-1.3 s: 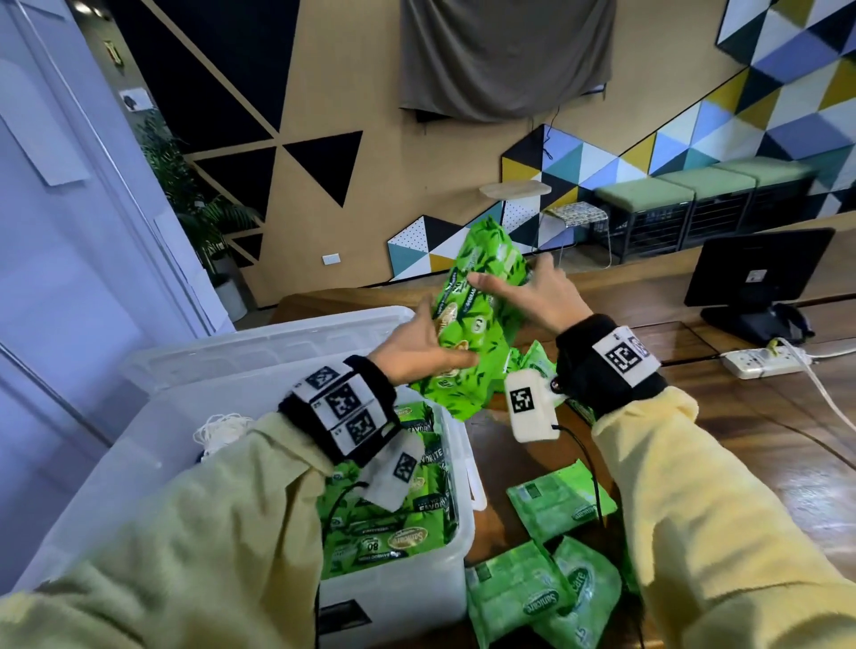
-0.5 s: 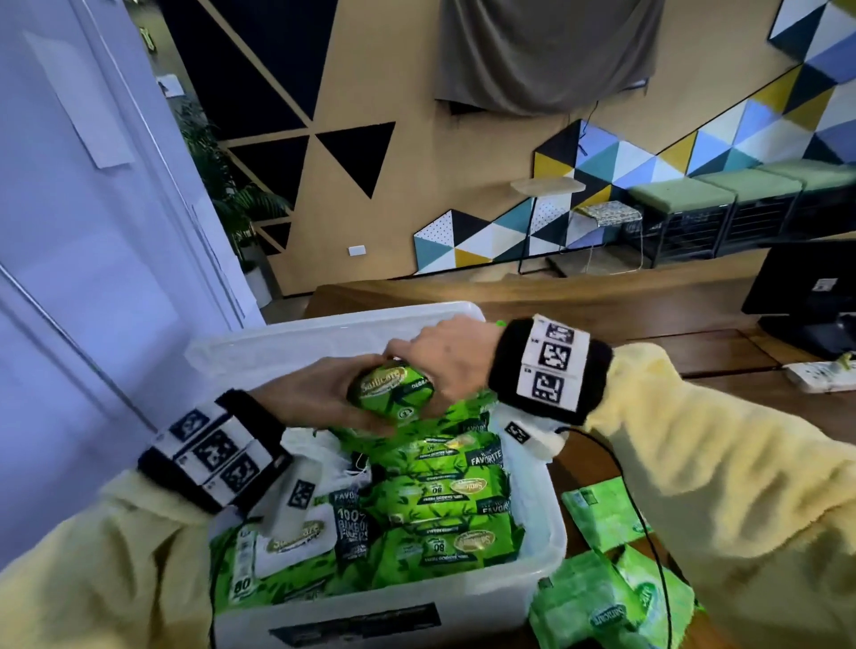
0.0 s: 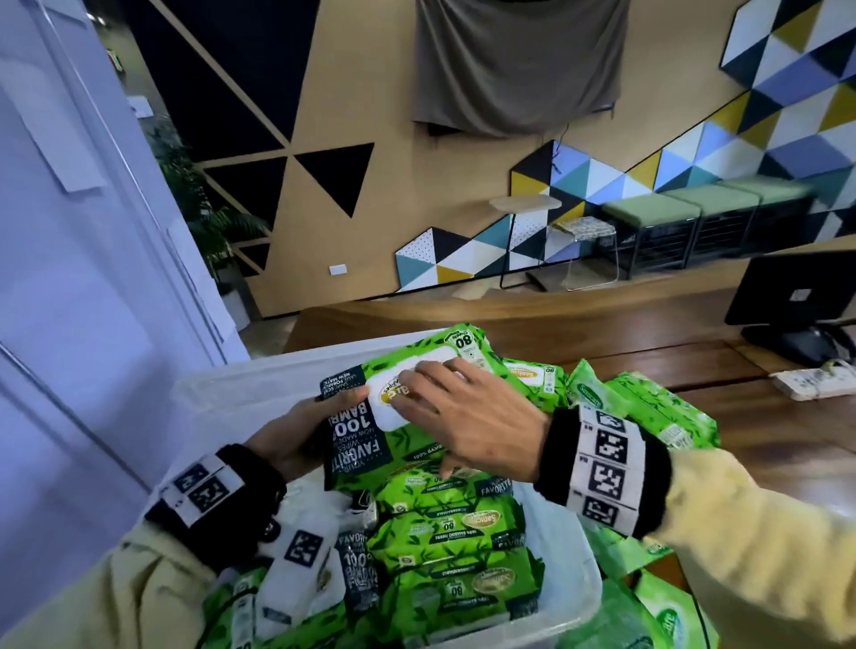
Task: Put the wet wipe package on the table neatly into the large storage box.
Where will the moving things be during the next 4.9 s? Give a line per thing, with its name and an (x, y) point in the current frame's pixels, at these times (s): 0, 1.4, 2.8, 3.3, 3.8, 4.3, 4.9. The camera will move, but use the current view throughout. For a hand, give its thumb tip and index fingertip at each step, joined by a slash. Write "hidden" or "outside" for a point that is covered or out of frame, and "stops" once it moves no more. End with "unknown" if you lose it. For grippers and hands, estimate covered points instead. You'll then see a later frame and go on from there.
large green wet wipe pack: (408, 404) hidden (475, 627) (484, 609) stops
large green wet wipe pack: (662, 408) (662, 408) (662, 408) (662, 408) (655, 404) (666, 460) (653, 551)

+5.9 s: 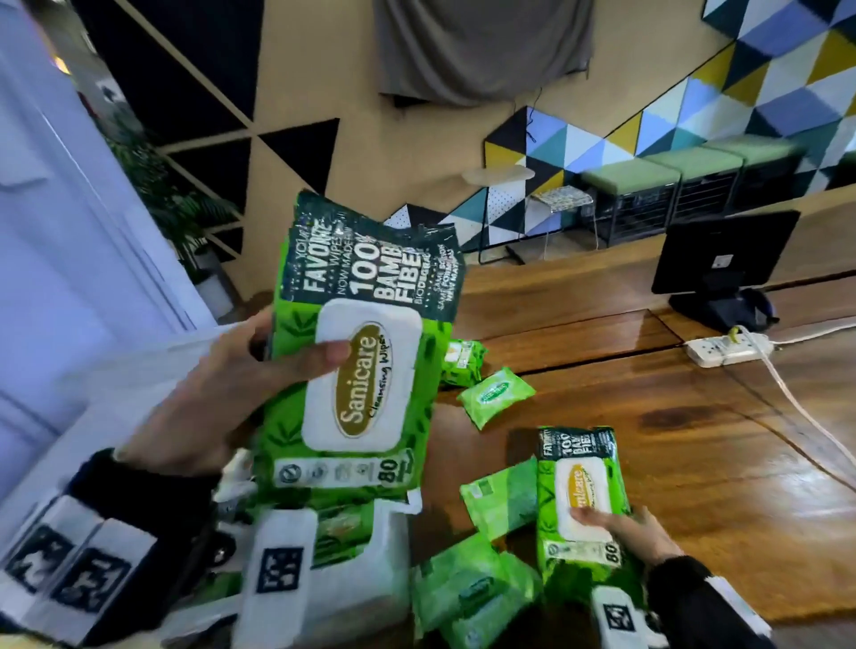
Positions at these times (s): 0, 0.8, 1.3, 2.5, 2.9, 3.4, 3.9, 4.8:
large green wet wipe pack: (361, 355) (315, 415) (326, 413) hidden (318, 407) stops
large green wet wipe pack: (583, 508) (463, 503) (403, 499) (241, 407) (287, 466) (319, 495) (322, 482) (313, 474)
large green wet wipe pack: (459, 363) (459, 363) (459, 363) (459, 363) (459, 363) (439, 356) (430, 355) (432, 339)
left hand: (362, 381)/(367, 320) (317, 397)/(327, 388) (327, 457)/(343, 375) (195, 412)/(265, 397) (252, 487)/(295, 456) (309, 500)/(327, 450) (297, 541)/(346, 437) (307, 455)/(311, 388)
right hand: (568, 540)/(609, 514) (433, 482)/(456, 487) (373, 526)/(411, 489) (237, 470)/(289, 432) (420, 403)/(426, 396) (441, 368)/(450, 357) (427, 370)/(430, 333) (410, 360)/(442, 304)

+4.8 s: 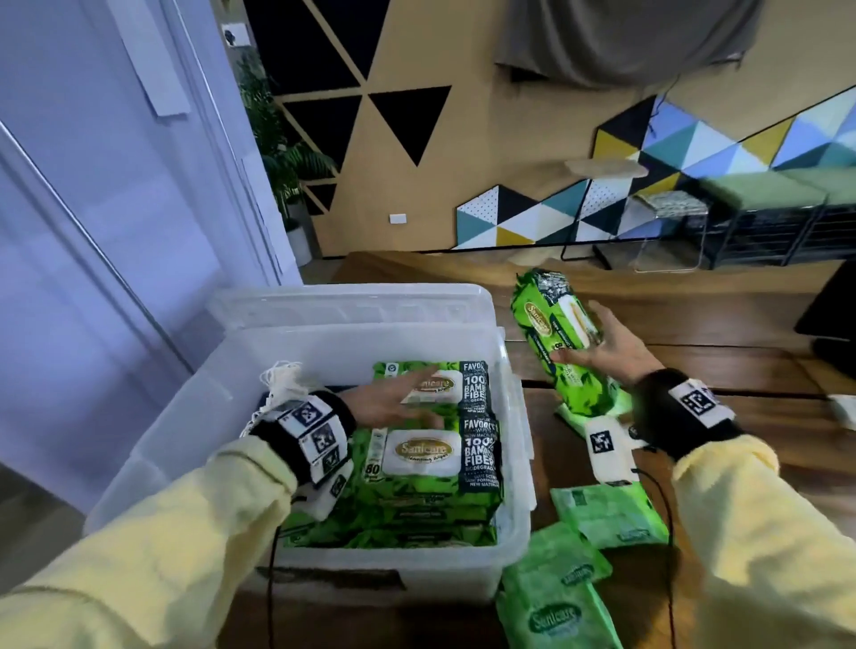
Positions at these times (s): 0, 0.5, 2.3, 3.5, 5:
large green wet wipe pack: (562, 337) (416, 377) (412, 509) (420, 498) (420, 498)
left hand: (455, 433)/(445, 364) (399, 379)/(406, 358) (380, 458)/(440, 444) (388, 451)/(443, 422) (431, 455)/(460, 460)
right hand: (550, 357)/(587, 304) (420, 446)/(439, 318) (428, 515)/(401, 453) (430, 477)/(423, 454) (477, 447)/(482, 461)

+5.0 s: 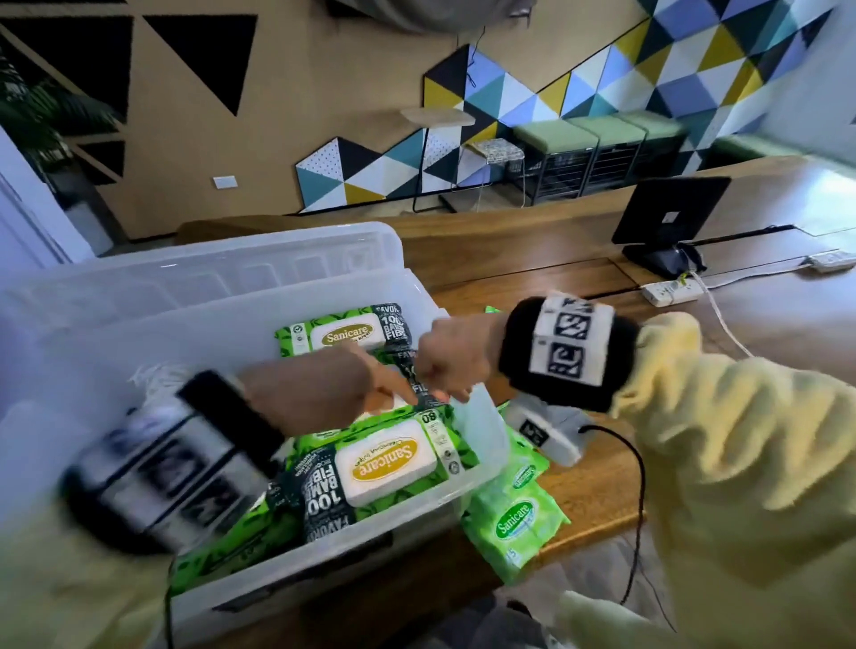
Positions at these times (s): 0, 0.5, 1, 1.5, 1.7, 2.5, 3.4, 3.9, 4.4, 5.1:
small light green wipe packet: hidden (539, 410) (539, 410) (539, 410) (539, 410) (539, 410) (527, 412) (575, 395) (554, 426) (507, 433)
small light green wipe packet: (515, 468) (515, 468) (525, 420) (551, 406) (541, 401) (560, 450) (528, 470) (546, 458) (570, 439) (524, 424)
small light green wipe packet: (515, 522) (515, 522) (515, 522) (513, 496) (539, 487) (561, 459) (497, 475) (513, 461) (536, 444) (499, 444)
left hand: (394, 412)/(421, 408) (536, 513)/(515, 469) (509, 450)/(485, 406) (532, 405)/(517, 398) (523, 402)/(502, 387) (528, 434)/(528, 435) (513, 453)/(478, 461) (512, 447)/(497, 436) (519, 413)/(520, 418) (491, 418)/(464, 438)
right hand: (440, 389)/(446, 402) (550, 463)/(529, 459) (558, 487)/(551, 477) (538, 491)/(533, 466) (568, 466)/(574, 443) (575, 419)/(562, 400) (545, 409)/(528, 395) (595, 396)/(559, 368) (532, 401)/(524, 392) (503, 327)/(520, 340)

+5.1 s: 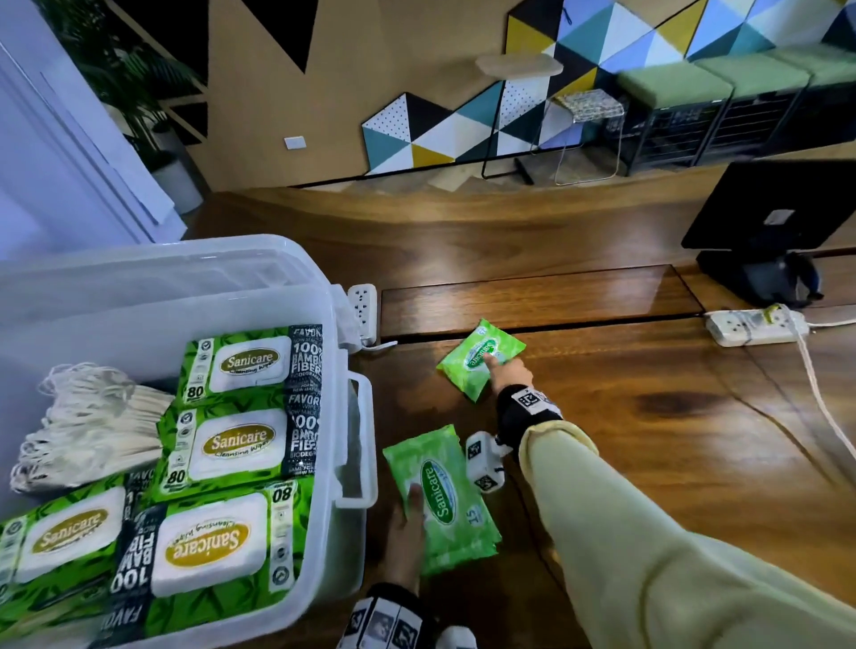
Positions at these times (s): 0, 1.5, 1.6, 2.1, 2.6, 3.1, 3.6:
small light green wipe packet: (480, 359) (448, 525) (444, 528) (444, 532) (487, 608) outside outside
small light green wipe packet: (441, 495) (443, 571) (440, 584) (441, 614) outside hidden outside
small light green wipe packet: (441, 503) (437, 523) (434, 526) (441, 532) (487, 594) (40, 561) outside
small light green wipe packet: (441, 499) (438, 520) (436, 523) (442, 528) (486, 589) (36, 549) outside
left hand: (417, 478)/(402, 484) (414, 477)/(408, 454) (408, 468)/(437, 472) (452, 495)/(442, 482) (500, 520)/(484, 498) outside/(143, 427) outside
right hand: (477, 356)/(503, 372) (422, 463)/(423, 448) (424, 455)/(419, 445) (461, 441)/(484, 416) (469, 517)/(455, 486) outside/(25, 500) outside

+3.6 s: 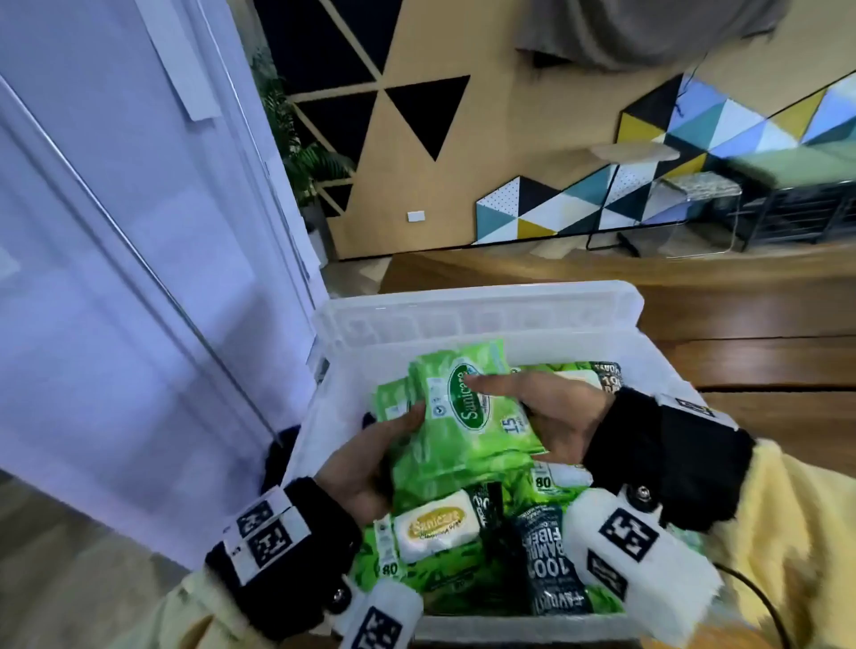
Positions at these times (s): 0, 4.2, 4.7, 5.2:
small light green wipe packet: (471, 408) hidden hidden (464, 601)
small light green wipe packet: (465, 426) hidden hidden (463, 582)
small light green wipe packet: (425, 448) hidden (355, 348) (359, 388)
small light green wipe packet: (421, 439) hidden (351, 340) (356, 380)

